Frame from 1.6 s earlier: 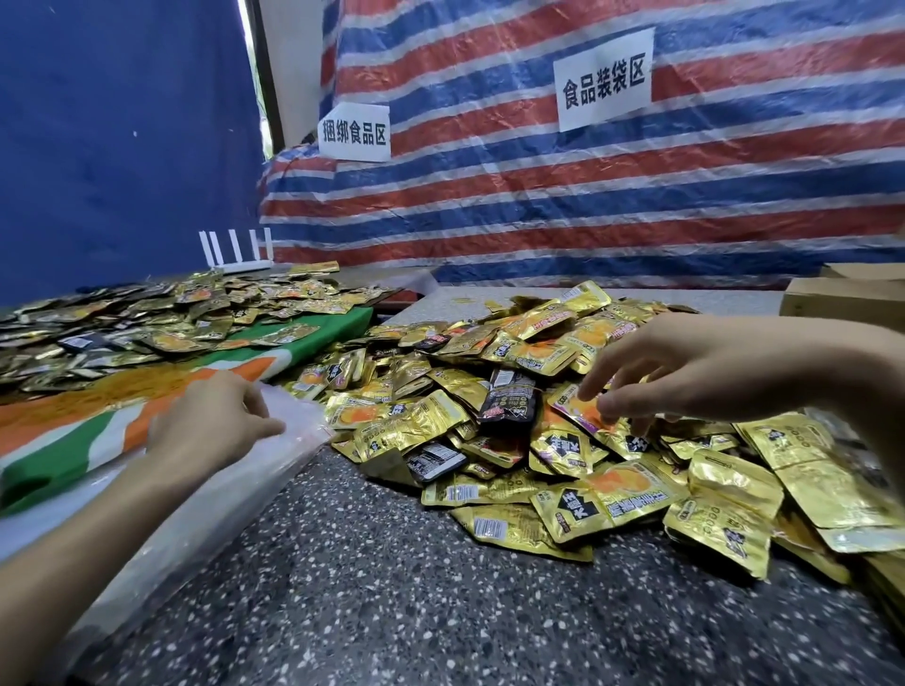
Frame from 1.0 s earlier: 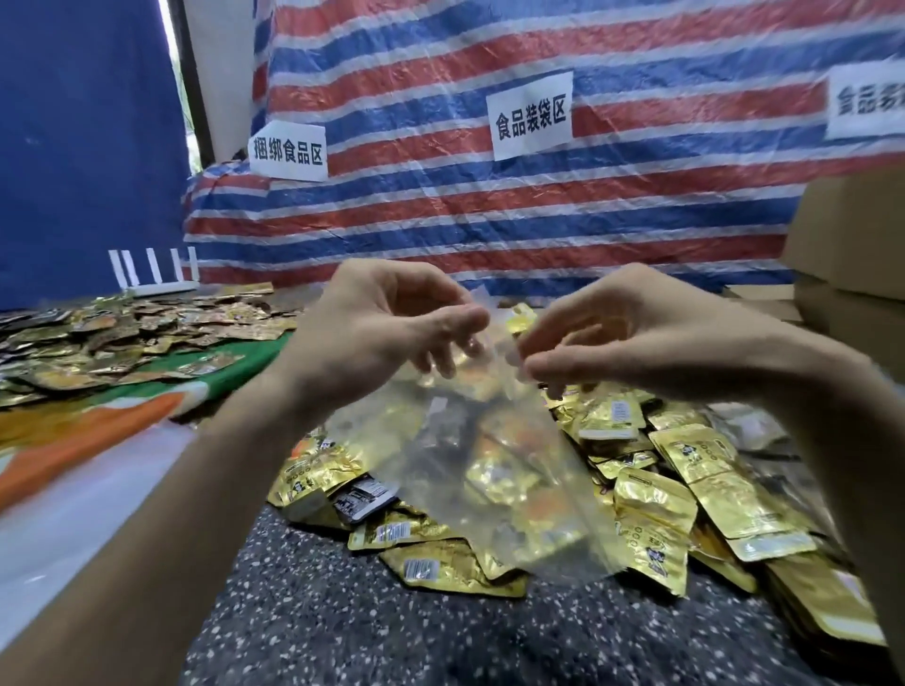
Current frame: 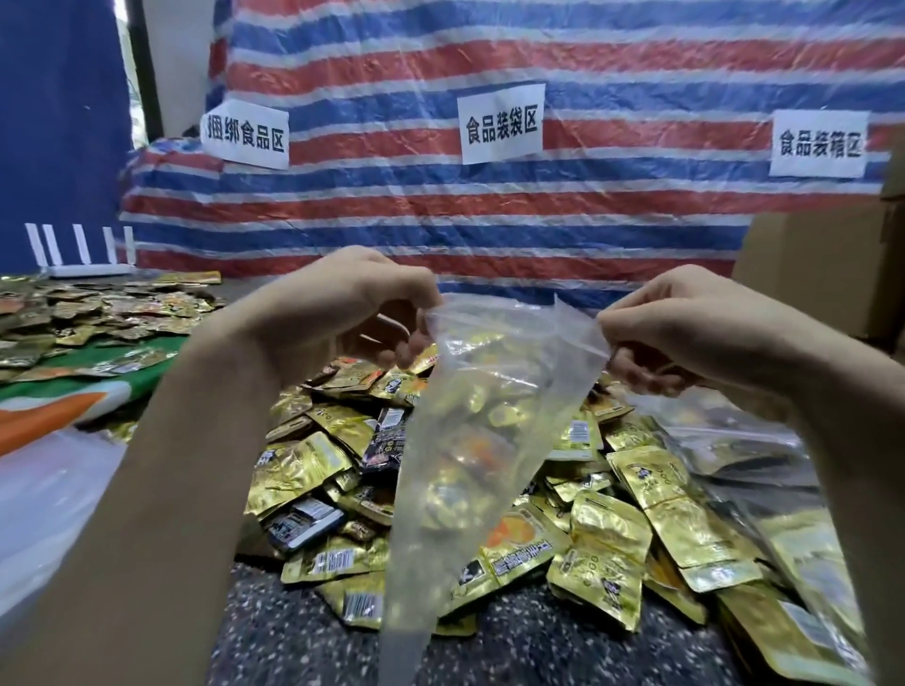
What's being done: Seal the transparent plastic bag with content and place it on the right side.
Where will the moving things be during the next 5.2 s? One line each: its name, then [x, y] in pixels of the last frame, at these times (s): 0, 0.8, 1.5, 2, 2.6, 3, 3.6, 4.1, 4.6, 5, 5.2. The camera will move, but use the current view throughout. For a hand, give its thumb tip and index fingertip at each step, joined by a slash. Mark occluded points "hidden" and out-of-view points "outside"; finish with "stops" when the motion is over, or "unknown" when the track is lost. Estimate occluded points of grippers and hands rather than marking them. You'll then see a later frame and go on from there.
transparent zip bag: [481, 431] [423, 482] [454, 510] [430, 471] [462, 423] [485, 456] [543, 457] [543, 464] [540, 465] [539, 480] [542, 486]
small yellow snack packet bundle: [601, 559] [603, 581] [588, 352] [548, 361] [546, 355] [546, 354] [531, 596] [539, 600] [534, 597] [533, 603] [537, 596]
long yellow snack packet bundle: [573, 429] [573, 429] [573, 429] [573, 429] [573, 429] hidden hidden hidden hidden hidden [550, 360]
left hand: [448, 315]/[441, 332] [485, 360]/[465, 385] [499, 375]/[495, 396] [495, 341]/[508, 361] [480, 305]/[486, 315] [484, 332]/[490, 353] [474, 304]/[479, 331] [477, 319]/[484, 348] [472, 321]/[481, 347] [489, 322]/[502, 346] [488, 316]/[501, 336]
right hand: [571, 344]/[606, 389] [582, 538]/[593, 502] [605, 295]/[609, 326] [553, 313]/[549, 345] [525, 358]/[525, 360] [516, 377]/[538, 335] [560, 357]/[576, 392] [577, 420]/[596, 421] unknown

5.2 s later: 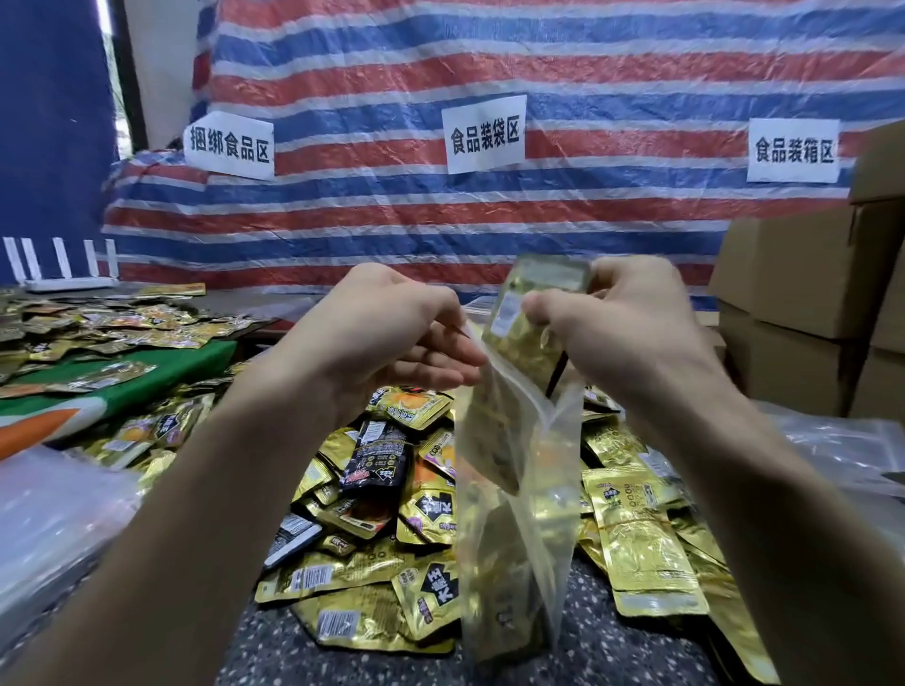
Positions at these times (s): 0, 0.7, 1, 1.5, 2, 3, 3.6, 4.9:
transparent zip bag: [515, 495] [508, 484] [515, 462] [498, 463] [524, 519] [487, 519] [470, 534] [475, 481]
small yellow snack packet bundle: [505, 608] [507, 627] [500, 606] [453, 557] [460, 658] [451, 638] [443, 658] [414, 605]
long yellow snack packet bundle: [520, 368] [509, 539] [511, 527] [555, 523] [571, 594] [543, 572] [523, 578] [503, 560]
left hand: [459, 325]/[471, 344] [460, 278]/[459, 321] [456, 315]/[473, 332] [413, 327]/[414, 327] [436, 385]/[432, 368] [487, 365]/[484, 353] [474, 372]/[456, 410] [388, 329]/[379, 365]
right hand: [520, 302]/[535, 316] [526, 413]/[537, 442] [575, 402]/[569, 419] [684, 368]/[642, 352] [711, 405]/[651, 386] [485, 359]/[472, 364] [487, 380]/[481, 390] [619, 386]/[601, 393]

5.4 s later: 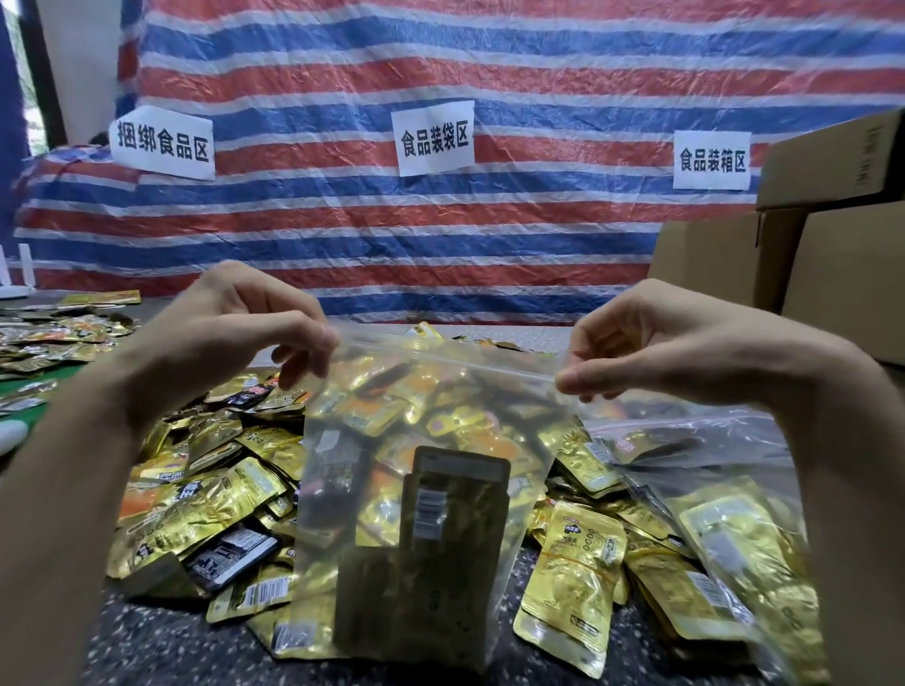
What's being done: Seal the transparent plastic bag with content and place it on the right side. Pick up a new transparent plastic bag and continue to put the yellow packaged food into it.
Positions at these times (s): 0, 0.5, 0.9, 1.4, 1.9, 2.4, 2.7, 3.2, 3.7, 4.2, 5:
transparent zip bag: [421, 488] [431, 526] [594, 303] [628, 406] [614, 431] stops
small yellow snack packet bundle: [368, 601] [363, 587] [542, 380] hidden hidden hidden hidden hidden hidden hidden hidden
long yellow snack packet bundle: [450, 554] [459, 560] [605, 340] [623, 409] hidden hidden hidden hidden hidden hidden hidden
transparent zip bag: hidden hidden hidden hidden hidden outside outside outside [406, 467] [373, 441] [419, 455]
left hand: [349, 350]/[328, 371] [471, 339]/[458, 370] [544, 364]/[531, 327] [592, 403]/[571, 387] [447, 282]/[444, 295] [148, 506]/[126, 512] outside [101, 331]/[125, 328] [387, 307]/[421, 317] [414, 247]/[400, 286] [416, 335]/[408, 350]
right hand: [561, 388]/[565, 398] [464, 491]/[460, 473] [612, 293]/[617, 299] [645, 409]/[640, 388] [431, 324]/[412, 326] [356, 445]/[334, 446] [337, 470]/[320, 474] [363, 415]/[342, 329] [485, 362]/[468, 369] [466, 340]/[464, 350] [528, 344]/[547, 409]

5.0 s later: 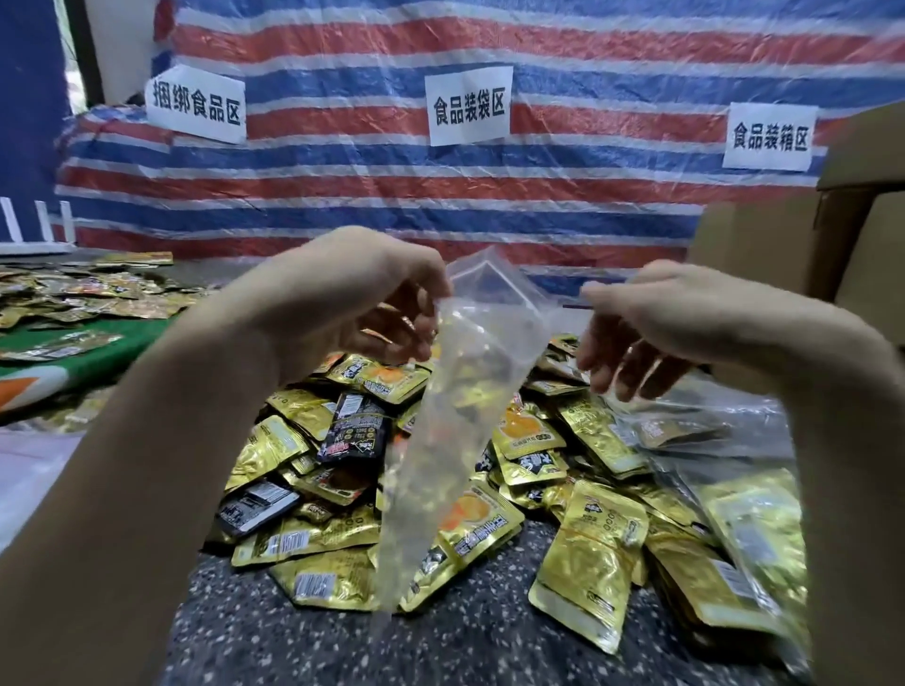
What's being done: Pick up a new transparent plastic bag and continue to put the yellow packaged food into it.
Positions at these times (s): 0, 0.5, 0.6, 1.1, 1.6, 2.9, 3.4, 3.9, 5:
transparent zip bag: [460, 410] [473, 449] [467, 446] [462, 471] [487, 485] [472, 472] [451, 467] [454, 496] [439, 447]
long yellow snack packet bundle: [591, 563] [582, 581] [575, 581] [646, 237] [531, 360] [447, 542] [430, 539] [451, 539] [444, 503]
yellow and orange snack packet bundle: hidden hidden hidden [606, 526] [606, 526] [619, 561] [664, 369] [560, 293] [469, 481]
left hand: [450, 296]/[441, 310] [472, 324]/[464, 343] [470, 323]/[461, 346] [486, 352]/[476, 371] [511, 314]/[523, 333] [482, 319]/[490, 333] [474, 320]/[474, 334] [497, 318]/[506, 341] [423, 290]/[444, 321]
right hand: [567, 314]/[583, 383] [580, 535]/[610, 513] [578, 532]/[605, 505] [716, 178]/[742, 183] [533, 249]/[557, 301] [534, 539]/[576, 509] [591, 313]/[634, 333] [512, 250]/[550, 279] [508, 336]/[500, 341]

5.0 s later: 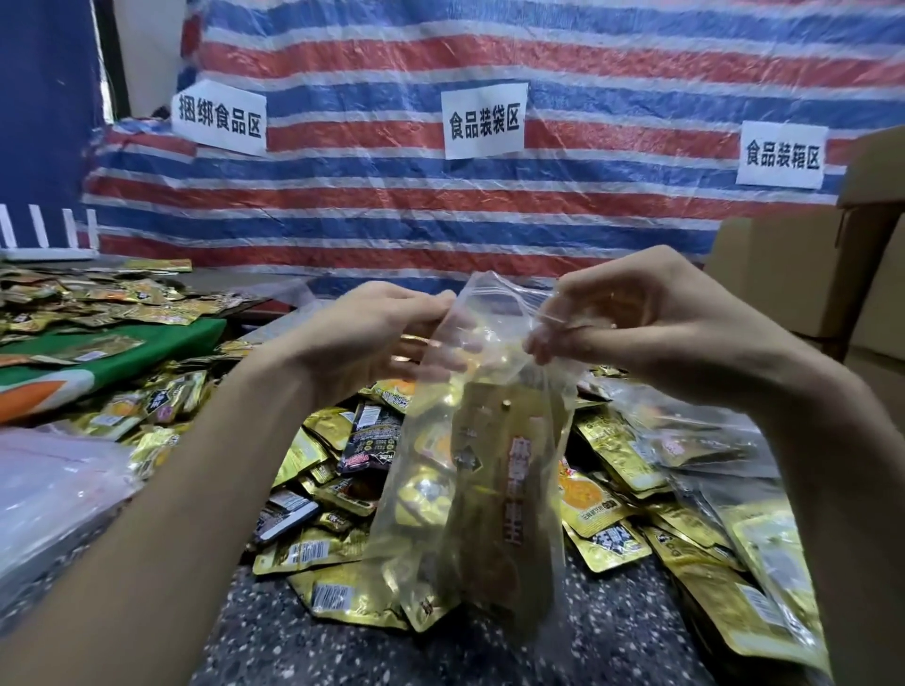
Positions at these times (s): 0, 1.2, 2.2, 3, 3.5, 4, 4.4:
transparent zip bag: [481, 460] [540, 447] [556, 466] [566, 458] [542, 450] [544, 442] [549, 444]
long yellow snack packet bundle: [474, 516] [531, 518] [538, 517] [534, 515] stops
yellow and orange snack packet bundle: [512, 495] [605, 503] [633, 490] [625, 509] [616, 506] [623, 505] [632, 500]
left hand: [449, 303]/[469, 334] [449, 314]/[448, 315] [512, 299]/[505, 294] [505, 298]/[512, 316] [477, 290]/[485, 307] [452, 292]/[463, 310] [445, 291]/[459, 305]
right hand: [538, 351]/[530, 355] [689, 364]/[666, 350] [494, 296]/[502, 311] [514, 300]/[529, 318] [559, 324]/[566, 334] [626, 346]/[630, 351] [650, 350]/[650, 355]

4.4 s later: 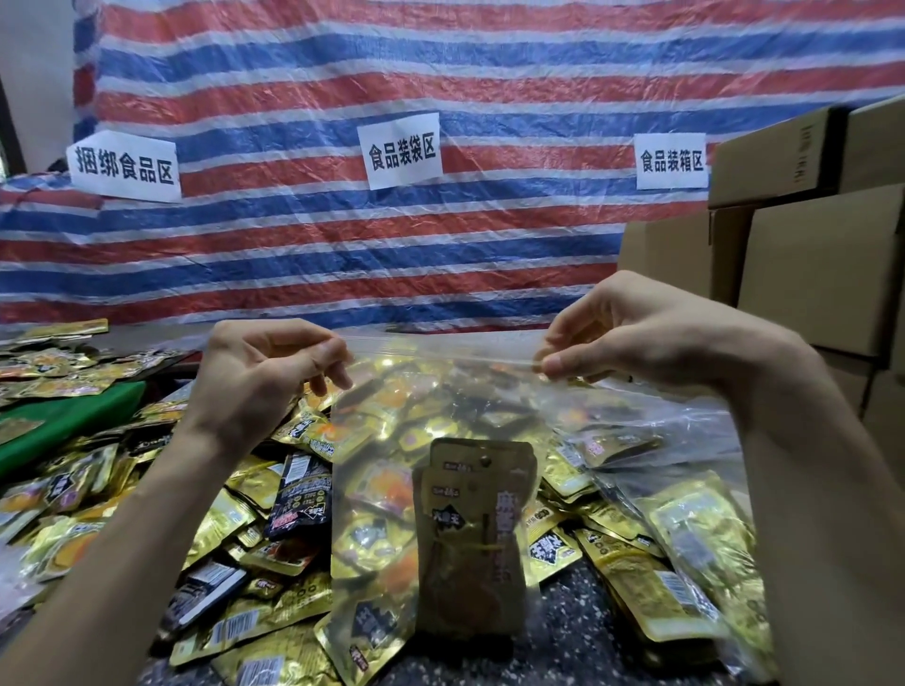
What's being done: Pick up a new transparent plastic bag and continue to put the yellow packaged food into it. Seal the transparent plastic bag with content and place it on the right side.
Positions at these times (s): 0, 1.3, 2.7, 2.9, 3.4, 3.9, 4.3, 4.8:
transparent zip bag: [438, 481] [583, 264] [600, 433] stops
long yellow snack packet bundle: [438, 545] [583, 288] hidden hidden hidden hidden hidden hidden
yellow and orange snack packet bundle: [478, 535] [596, 276] hidden hidden hidden hidden hidden hidden
transparent zip bag: hidden hidden outside outside [184, 522] [420, 596] [409, 567] [390, 517]
left hand: [339, 342]/[354, 353] [582, 385]/[554, 375] outside outside [163, 502]/[206, 493] [436, 367]/[478, 479] [430, 463]/[417, 462] [428, 472]/[351, 409]
right hand: [532, 373]/[533, 377] [625, 294]/[615, 287] [457, 514]/[446, 504] [462, 513]/[452, 506] [440, 538]/[444, 429] [501, 515]/[491, 499] [524, 436]/[529, 459] [587, 632]/[602, 557]

